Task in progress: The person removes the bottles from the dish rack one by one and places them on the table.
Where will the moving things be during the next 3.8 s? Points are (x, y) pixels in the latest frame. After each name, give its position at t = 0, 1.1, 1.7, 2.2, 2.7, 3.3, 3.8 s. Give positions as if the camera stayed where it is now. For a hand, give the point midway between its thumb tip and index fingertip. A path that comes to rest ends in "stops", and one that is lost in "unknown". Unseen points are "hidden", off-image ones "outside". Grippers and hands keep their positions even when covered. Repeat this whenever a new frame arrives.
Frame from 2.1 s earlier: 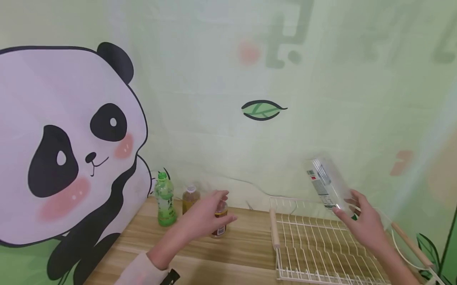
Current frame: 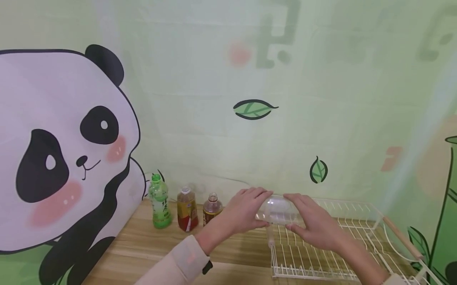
clear plastic bottle with white and green label: (278, 210) (277, 201) (254, 193) (253, 202) (251, 209) (252, 212) (251, 214)
left hand: (265, 203) (258, 199) (246, 193) (245, 201) (244, 207) (245, 210) (243, 211)
right hand: (278, 205) (291, 195) (293, 223) (286, 250) unknown

